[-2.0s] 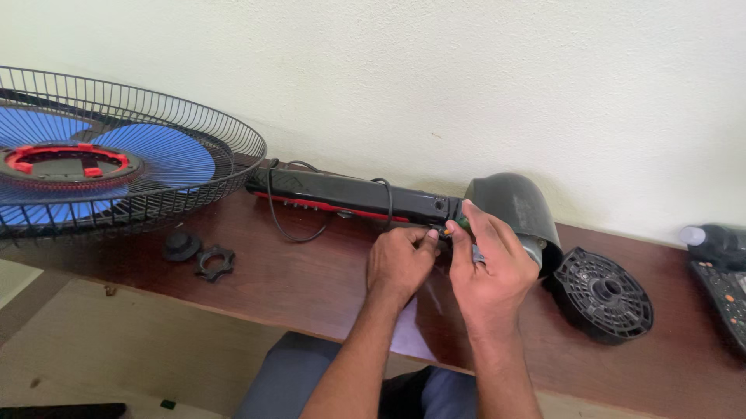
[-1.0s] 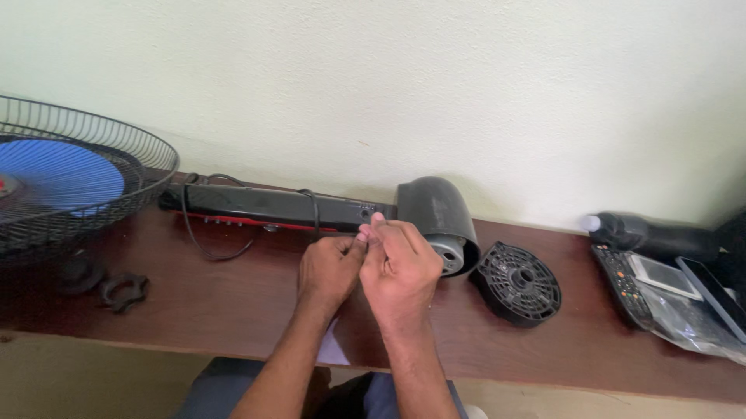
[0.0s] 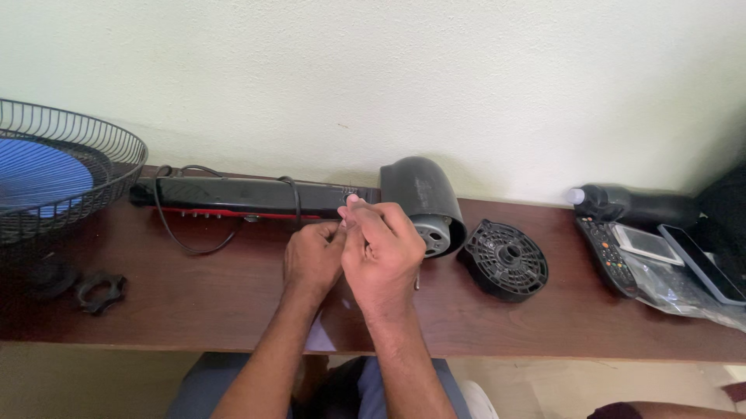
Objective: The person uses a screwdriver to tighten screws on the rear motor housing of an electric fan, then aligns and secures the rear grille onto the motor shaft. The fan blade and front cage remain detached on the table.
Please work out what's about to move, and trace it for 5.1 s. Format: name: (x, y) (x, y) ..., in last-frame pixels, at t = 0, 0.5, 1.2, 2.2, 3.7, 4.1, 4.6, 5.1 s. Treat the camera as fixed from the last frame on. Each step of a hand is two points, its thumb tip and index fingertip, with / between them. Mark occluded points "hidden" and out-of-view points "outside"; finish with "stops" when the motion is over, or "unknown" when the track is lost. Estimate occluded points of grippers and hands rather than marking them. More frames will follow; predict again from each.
right hand: (357, 210)/(351, 201) (350, 213)/(352, 200) (342, 207)/(349, 218) (342, 208)/(354, 213) (344, 215)/(357, 208) (343, 216)/(357, 209) (350, 216)/(361, 190) (351, 210)/(358, 189)

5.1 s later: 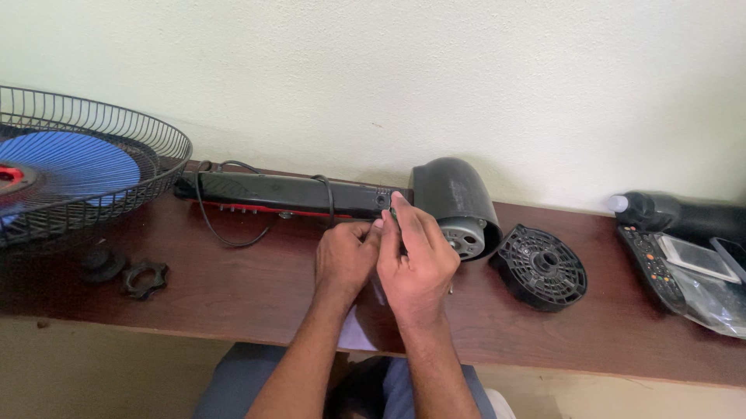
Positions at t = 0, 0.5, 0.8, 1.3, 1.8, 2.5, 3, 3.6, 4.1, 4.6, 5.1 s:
small green and yellow screwdriver: (393, 215) (392, 214) (388, 215) (394, 216) (407, 217) (411, 244) (410, 255) (400, 245) stops
right hand: (388, 212)/(397, 192) (386, 211)/(396, 196) (381, 213)/(390, 203) (379, 212)/(401, 209) (405, 210)/(424, 198) (407, 248)/(427, 256) (411, 251)/(432, 256) (398, 250)/(418, 253) (382, 243)/(406, 245) (389, 242)/(408, 240) (396, 247)/(415, 248)

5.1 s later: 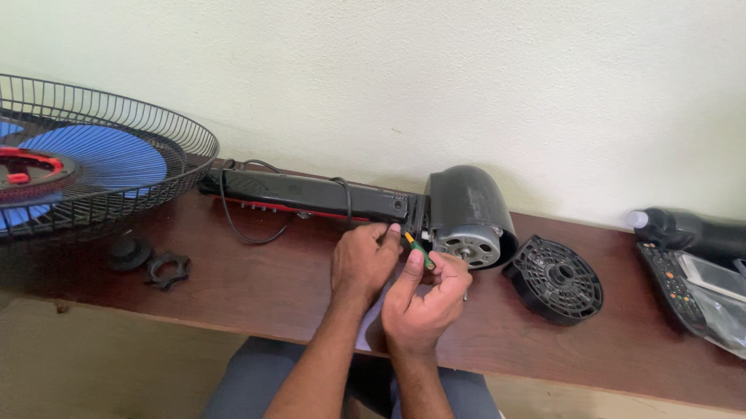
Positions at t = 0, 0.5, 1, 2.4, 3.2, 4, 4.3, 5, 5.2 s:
small green and yellow screwdriver: (416, 248) (420, 242) (426, 251) (425, 264) (422, 260) (428, 253) stops

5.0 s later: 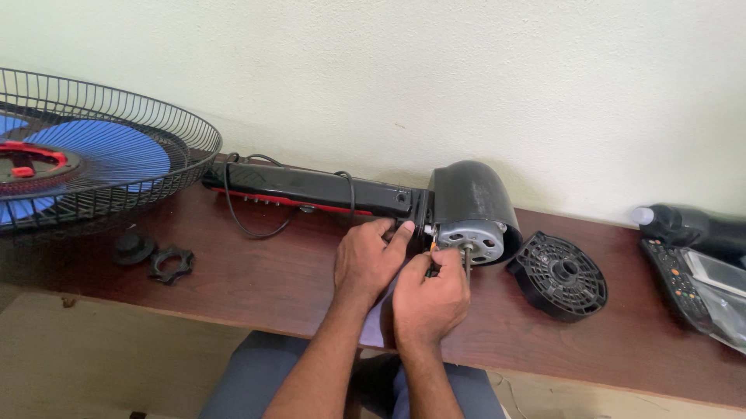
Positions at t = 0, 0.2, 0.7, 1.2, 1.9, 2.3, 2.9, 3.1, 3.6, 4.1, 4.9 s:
left hand: (409, 224)/(394, 239) (408, 224)/(395, 238) (408, 223)/(396, 236) (408, 224)/(395, 238) (409, 223)/(395, 236) (408, 223)/(395, 238) (409, 223)/(396, 236) (408, 224)/(396, 237) (409, 223)/(395, 237) (410, 223)/(394, 237) (424, 238)/(398, 240)

